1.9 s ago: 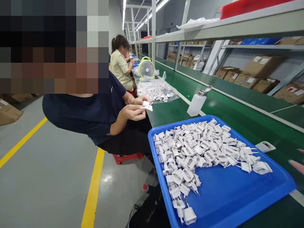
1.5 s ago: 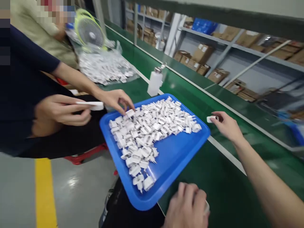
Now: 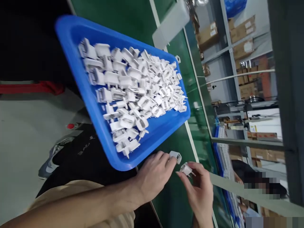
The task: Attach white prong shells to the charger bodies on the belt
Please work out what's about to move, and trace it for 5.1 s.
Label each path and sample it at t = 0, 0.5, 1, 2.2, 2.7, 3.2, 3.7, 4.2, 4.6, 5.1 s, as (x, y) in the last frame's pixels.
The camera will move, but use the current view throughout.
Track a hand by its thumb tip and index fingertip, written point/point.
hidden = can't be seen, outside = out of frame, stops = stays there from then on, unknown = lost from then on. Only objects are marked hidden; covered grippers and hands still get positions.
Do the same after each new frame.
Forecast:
white charger body: hidden hidden (162, 174) (160, 177) (157, 169) (205, 204) stops
white charger body: (175, 156) (175, 156) (175, 156) (175, 156) (175, 156) (178, 160) (170, 166) (171, 168) (170, 173) (173, 173)
white prong shell: (186, 169) (173, 175) (170, 174) (166, 178) (165, 171) (209, 208) stops
white prong shell: hidden hidden hidden hidden hidden hidden (171, 116) (189, 174) (183, 180) (182, 177)
left hand: (168, 166)/(172, 166) (163, 169)/(172, 170) (168, 173)/(171, 172) (170, 172)/(171, 171) (168, 175)/(171, 170) (175, 162)/(178, 156) (172, 175)/(172, 164) (172, 173)/(171, 168) (172, 176)/(171, 173) (174, 175)/(172, 173)
right hand: (180, 171)/(185, 165) (178, 177)/(179, 173) (176, 176)/(175, 175) (178, 178)/(177, 175) (180, 178)/(175, 178) (234, 198)/(219, 181) (164, 119)/(165, 117) (191, 176)/(195, 178) (189, 184)/(185, 180) (189, 180)/(184, 179)

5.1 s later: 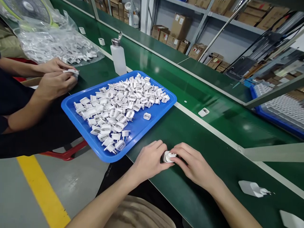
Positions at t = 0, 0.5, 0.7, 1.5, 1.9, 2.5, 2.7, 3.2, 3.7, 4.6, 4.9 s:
white charger body: (166, 157) (167, 157) (166, 157) (226, 170) (242, 179) stops
white charger body: (204, 112) (204, 112) (204, 112) (204, 112) (235, 117) (156, 150) (159, 149) (164, 152) (166, 151) (164, 153) (174, 153)
white prong shell: (171, 156) (173, 160) (173, 163) (226, 175) (248, 182) stops
white prong shell: (147, 116) (147, 116) (147, 116) (147, 116) (147, 116) (146, 116) (154, 113) (171, 154) (171, 151) (167, 151) (178, 150)
left hand: (171, 159)/(163, 157) (171, 160)/(163, 157) (172, 159)/(163, 157) (171, 157)/(171, 146) (168, 152)/(169, 145) (162, 152)/(165, 146) (162, 152)/(165, 148) (168, 157)/(164, 153) (171, 158)/(164, 153) (164, 155)/(165, 153) (168, 160)/(169, 147)
right hand: (174, 155)/(170, 156) (177, 155)/(171, 158) (175, 154)/(170, 158) (230, 160)/(232, 158) (213, 121)/(214, 122) (145, 113)/(145, 112) (154, 112)/(154, 115) (169, 153)/(166, 151) (170, 149)/(171, 151) (169, 149)/(170, 158) (177, 149)/(180, 156)

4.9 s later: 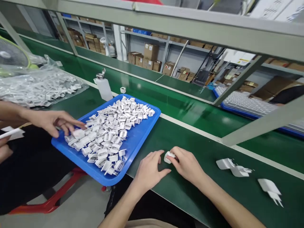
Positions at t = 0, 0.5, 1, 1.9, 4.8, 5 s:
white charger body: (168, 158) (249, 174) stops
white charger body: (123, 90) (123, 90) (123, 90) (123, 90) (152, 102) (155, 134)
white charger body: (96, 80) (96, 80) (96, 80) (96, 80) (153, 107) (157, 138)
white prong shell: (171, 155) (258, 175) stops
left hand: (165, 166)/(164, 154) (165, 161)/(163, 163) (168, 163)/(163, 163) unknown
right hand: (170, 154)/(173, 159) (244, 160)/(234, 156) (238, 165)/(228, 159) (246, 167)/(234, 162) (150, 106)/(148, 103) (160, 139)/(153, 134)

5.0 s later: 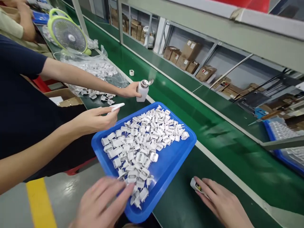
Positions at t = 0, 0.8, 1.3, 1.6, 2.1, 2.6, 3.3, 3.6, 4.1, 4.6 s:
white charger body: (201, 190) outside outside outside outside outside outside outside outside outside
white charger body: (195, 184) (196, 196) (196, 196) (196, 196) (196, 196) (196, 196) (196, 196) (196, 203) (193, 203) (193, 203)
left hand: (128, 179)/(138, 171) outside outside/(230, 225) outside outside outside (203, 208)/(205, 194) (198, 208)/(199, 198) outside outside
right hand: (202, 192)/(193, 179) outside outside outside outside outside outside outside outside outside

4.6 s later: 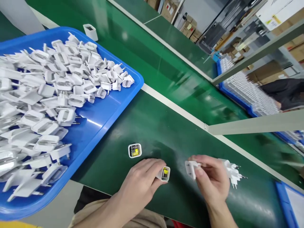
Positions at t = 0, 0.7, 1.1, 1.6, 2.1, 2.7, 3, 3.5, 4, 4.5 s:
white charger body: (164, 174) (161, 174) (161, 174) (160, 173) (158, 174) (158, 176) (159, 177) (155, 180) stops
white prong shell: (192, 168) (168, 174) (166, 173) (165, 172) (161, 174) (159, 187) (174, 197) (155, 198) (153, 197) (152, 192)
left hand: (162, 173)/(167, 166) (161, 174)/(165, 168) (161, 172)/(164, 168) (161, 172)/(164, 167) (161, 173)/(163, 168) (162, 175)/(159, 174) (160, 178)/(158, 175) (161, 178)/(157, 178) (161, 178)/(156, 176) (160, 176)/(157, 175)
right hand: (197, 168)/(193, 161) (170, 178)/(167, 174) (169, 176)/(166, 173) (169, 175)/(165, 172) (168, 176)/(161, 175) (165, 181)/(165, 186) (176, 190)/(174, 178) (160, 186)/(160, 185) (160, 188)/(161, 190) (158, 186)/(159, 187)

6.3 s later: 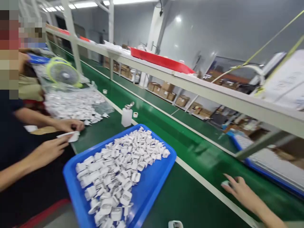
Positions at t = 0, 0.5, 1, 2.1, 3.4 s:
white charger body: (175, 225) (177, 225) hidden outside outside
white charger body: (225, 184) (205, 193) (170, 209) (174, 220) (174, 220)

